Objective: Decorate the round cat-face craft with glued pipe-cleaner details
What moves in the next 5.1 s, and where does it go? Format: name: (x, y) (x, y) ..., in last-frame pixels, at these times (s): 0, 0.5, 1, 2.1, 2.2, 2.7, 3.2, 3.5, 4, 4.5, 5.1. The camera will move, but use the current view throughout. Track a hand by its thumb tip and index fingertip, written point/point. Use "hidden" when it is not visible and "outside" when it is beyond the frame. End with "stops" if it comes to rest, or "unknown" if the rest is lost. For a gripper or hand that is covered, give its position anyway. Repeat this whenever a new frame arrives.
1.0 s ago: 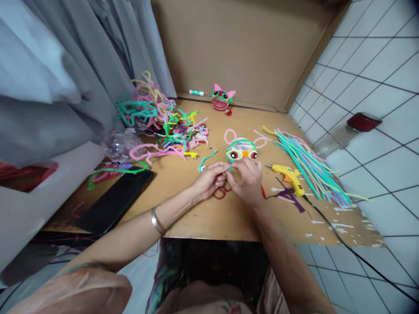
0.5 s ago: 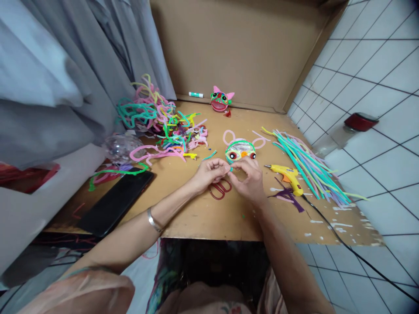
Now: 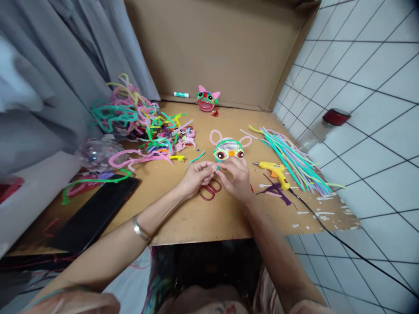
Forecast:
yellow hot glue gun: (275, 171) (275, 171) (275, 171) (288, 139) (272, 139) (244, 152) stops
small teal pipe-cleaner coil: (218, 167) (215, 166) (216, 169) (206, 159) (205, 157) (207, 159) (211, 162) stops
left hand: (219, 167)/(217, 171) (217, 166)/(214, 170) (217, 168)/(213, 170) (210, 158)/(206, 164) (208, 156)/(203, 164) (208, 158)/(205, 164) (212, 161)/(209, 167) stops
right hand: (217, 169)/(214, 167) (217, 169)/(215, 169) (221, 172)/(222, 176) (279, 147)/(285, 147) (261, 145)/(272, 143) (241, 158)/(248, 157) (241, 158)/(246, 158) (242, 159)/(247, 160) stops

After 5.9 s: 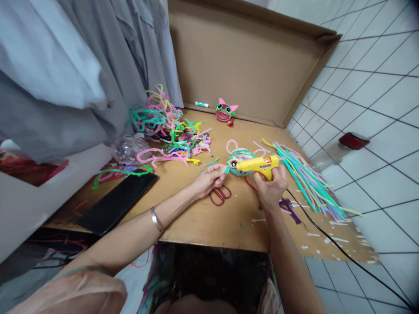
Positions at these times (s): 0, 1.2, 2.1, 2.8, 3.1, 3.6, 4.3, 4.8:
yellow hot glue gun: (260, 165) (263, 165) (288, 175) stops
right hand: (259, 173)/(262, 175) (262, 171)/(266, 176) (285, 180)/(298, 172) (235, 174)/(231, 171) (234, 174)/(230, 172) (235, 175)/(231, 175) (236, 175)/(231, 176) (232, 178)/(227, 174)

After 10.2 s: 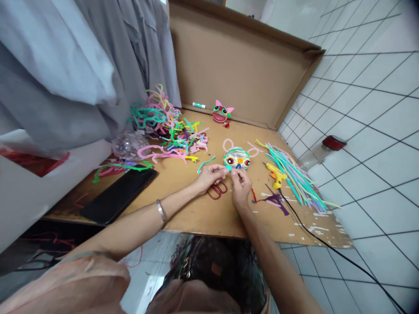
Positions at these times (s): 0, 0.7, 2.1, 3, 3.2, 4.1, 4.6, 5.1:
small teal pipe-cleaner coil: (229, 168) (229, 169) (229, 169) (227, 172) (227, 173) (228, 169) (227, 170) (234, 177)
left hand: (231, 171)/(227, 173) (231, 172)/(225, 176) (228, 168)/(225, 172) (228, 170)/(225, 174) (227, 171)/(225, 173) (228, 167)/(225, 172) (230, 173)/(224, 174) (205, 149)/(201, 158)

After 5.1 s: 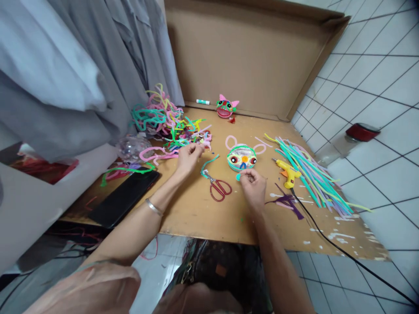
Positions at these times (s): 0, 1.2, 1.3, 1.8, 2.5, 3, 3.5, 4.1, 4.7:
small teal pipe-cleaner coil: (238, 177) (235, 166) stops
short teal pipe cleaner: (207, 163) (220, 154) (220, 157) (217, 160) (213, 157) (218, 159) (217, 158) (218, 155) (222, 154)
left hand: (206, 148)/(202, 158) (214, 165)/(210, 166) (214, 167)/(212, 168) (212, 160)/(214, 161) (201, 150)/(202, 151) (208, 163)/(207, 162) (211, 161)/(210, 166) (208, 157)/(207, 156) (216, 163)/(217, 156)
right hand: (241, 176)/(239, 175) (215, 162)/(209, 166) (216, 161)/(209, 162) (225, 169)/(219, 168) (219, 164)/(215, 161) (220, 163)/(218, 168) (220, 161)/(218, 163) (225, 161)/(222, 165) (227, 160)/(224, 164)

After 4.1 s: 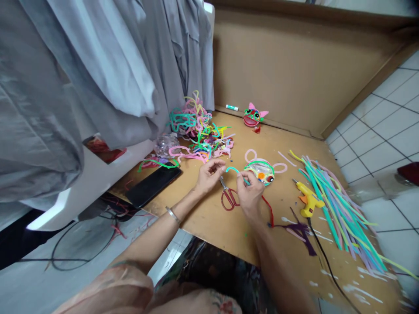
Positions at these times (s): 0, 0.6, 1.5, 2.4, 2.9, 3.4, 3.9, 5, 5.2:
short teal pipe cleaner: (234, 170) (238, 171) (235, 170) (225, 193) (224, 194) (234, 173) (257, 193) (260, 193) (262, 191)
left hand: (226, 167)/(224, 165) (232, 175)/(234, 168) (228, 174)/(236, 168) (227, 172)/(231, 171) (227, 170)/(230, 171) (229, 169)/(227, 173) (230, 172)/(226, 177) (234, 173)/(230, 178) (231, 177)/(228, 180)
right hand: (241, 175)/(237, 178) (243, 175)/(240, 177) (239, 175)/(237, 177) (228, 178)/(227, 181) (227, 177)/(226, 182) (239, 175)/(234, 178) (232, 178)/(229, 178) (232, 178)/(230, 183) (231, 179)/(230, 185)

